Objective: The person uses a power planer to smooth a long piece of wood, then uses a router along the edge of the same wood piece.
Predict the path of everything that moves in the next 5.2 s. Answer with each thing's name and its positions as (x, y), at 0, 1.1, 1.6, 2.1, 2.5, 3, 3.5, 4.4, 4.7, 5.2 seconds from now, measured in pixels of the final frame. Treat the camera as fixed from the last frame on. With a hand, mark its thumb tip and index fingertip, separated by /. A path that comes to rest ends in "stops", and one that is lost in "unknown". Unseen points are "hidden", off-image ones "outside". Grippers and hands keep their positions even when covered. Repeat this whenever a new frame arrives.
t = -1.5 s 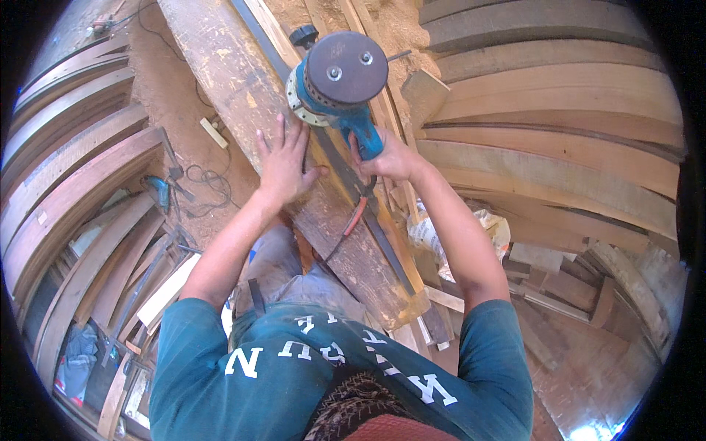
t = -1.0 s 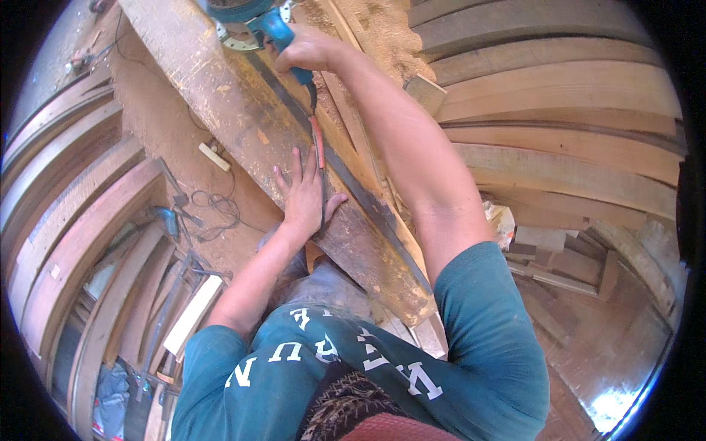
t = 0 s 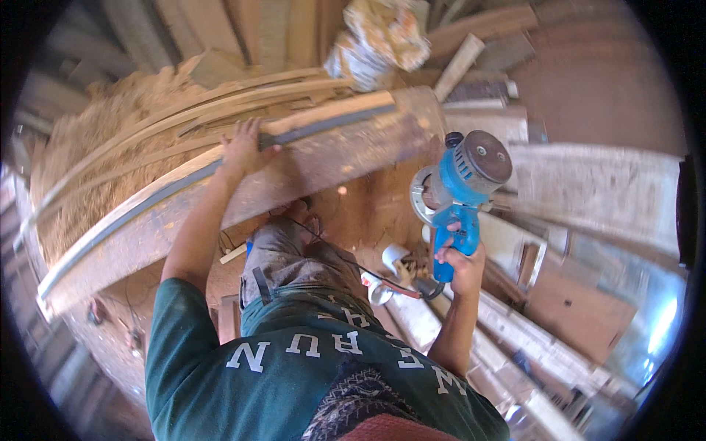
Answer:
blue electric router: (461, 185) (396, 198) (373, 215) (381, 213) (381, 213) (381, 213) (381, 213) (381, 213) (381, 213) hidden
long wooden strip with dark gray edge: (204, 166) (184, 149) (162, 141) (147, 159) (170, 156) (195, 161) (209, 146) (215, 158) (200, 167) (126, 210)
short flat wooden board: hidden hidden hidden hidden hidden (400, 185) (415, 155) (393, 139) (381, 130) (368, 174)
left hand: (275, 149)/(257, 118) (237, 149)/(216, 116) (215, 148)/(201, 114) (209, 157)/(187, 127) (249, 158)/(218, 124) (252, 160)/(232, 130) (266, 142)/(248, 112) (269, 157)/(258, 125) (268, 157)/(258, 126) (198, 180)/(185, 145)
right hand: (446, 252)/(451, 229) (399, 205)/(397, 202) (372, 233)/(368, 230) (370, 162)/(374, 156) (365, 166)/(370, 162) (390, 197)/(396, 190) (398, 154)/(419, 136) (370, 147)/(394, 126) (371, 142)/(393, 121) (358, 133)/(364, 96)

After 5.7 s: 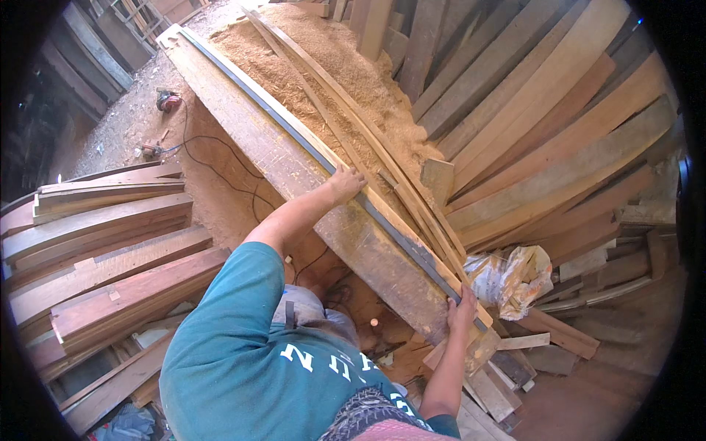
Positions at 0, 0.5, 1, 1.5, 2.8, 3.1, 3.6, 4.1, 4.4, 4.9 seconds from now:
long wooden strip with dark gray edge: (325, 158) (328, 160) (327, 156) (346, 174) (249, 71) stops
left hand: (352, 191)/(365, 180) (359, 194)/(370, 186) (354, 190)/(369, 179) (305, 227)/(309, 207) (251, 312)/(247, 309) (252, 306)/(248, 305) (232, 290)/(232, 285) (244, 320)/(245, 319) (224, 286)/(225, 285) (194, 214)/(194, 215)
right hand: (451, 302)/(466, 286) (455, 305)/(468, 288) (450, 301)/(467, 286) (451, 303)/(474, 289) (374, 246)/(389, 222) (339, 225)/(345, 197) (326, 227)/(335, 199) (324, 226)/(335, 201) (293, 186)/(298, 164) (254, 127)/(259, 107)

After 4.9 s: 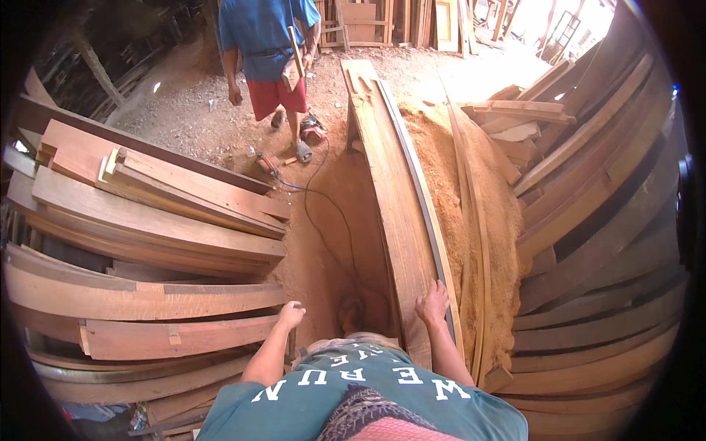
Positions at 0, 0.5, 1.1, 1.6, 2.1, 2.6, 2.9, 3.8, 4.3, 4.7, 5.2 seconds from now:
left hand: (303, 310)/(299, 305) (319, 283)/(318, 275) (368, 210)/(368, 207) (363, 174)/(358, 171) (362, 136)/(365, 135) (375, 128)/(377, 123) (387, 134)/(392, 126) (386, 135)/(388, 128) (382, 130)/(384, 124) (381, 124)/(382, 124) (380, 132)/(378, 134)
right hand: (420, 298)/(434, 281) (382, 281)/(383, 266) (371, 217)/(368, 208) (365, 174)/(360, 170) (369, 158)/(365, 127) (388, 157)/(380, 142) (392, 158)/(380, 150) (389, 158)/(388, 154) (388, 157)/(382, 150) (389, 150)/(382, 143) (386, 154)/(387, 151)

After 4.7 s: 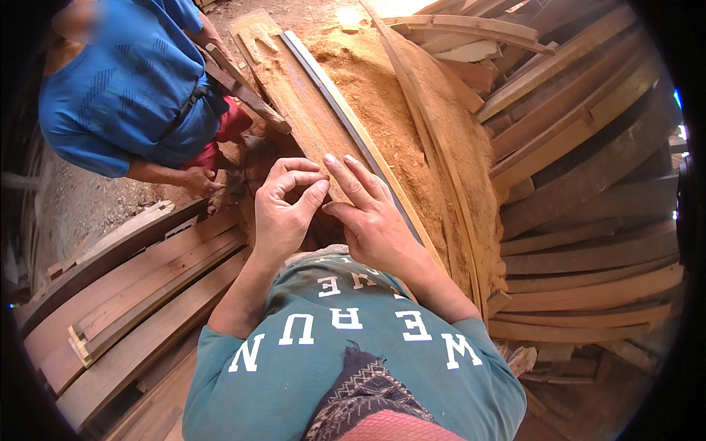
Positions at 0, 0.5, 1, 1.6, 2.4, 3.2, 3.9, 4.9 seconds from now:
left hand: (322, 184)/(324, 180) (321, 181)/(319, 184) (311, 178)/(309, 180) (314, 178)/(312, 173) (310, 180)/(308, 177) (309, 176)/(312, 176) (305, 173)/(305, 180) (302, 181)/(300, 184)
right hand: (349, 221)/(335, 211) (342, 214)/(341, 199) (343, 219)/(330, 213) (348, 228)/(325, 231) (347, 226)/(320, 223) (345, 225)/(335, 218) (335, 223)/(330, 218) (326, 217)/(329, 213)

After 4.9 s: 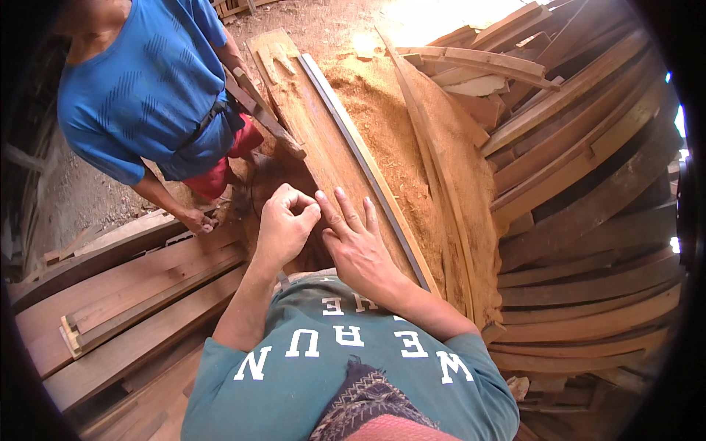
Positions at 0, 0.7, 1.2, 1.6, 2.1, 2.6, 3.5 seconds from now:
left hand: (314, 208)/(312, 210) (313, 201)/(313, 203) (313, 198)/(314, 201) (316, 196)/(316, 200) (308, 199)/(308, 202) (299, 200)/(299, 203) (305, 220)/(300, 213)
right hand: (334, 244)/(337, 240) (336, 252)/(319, 244) (339, 246)/(330, 240) (339, 247)/(325, 242) (332, 248)/(313, 249) (325, 251)/(312, 244) (327, 251)/(314, 251)

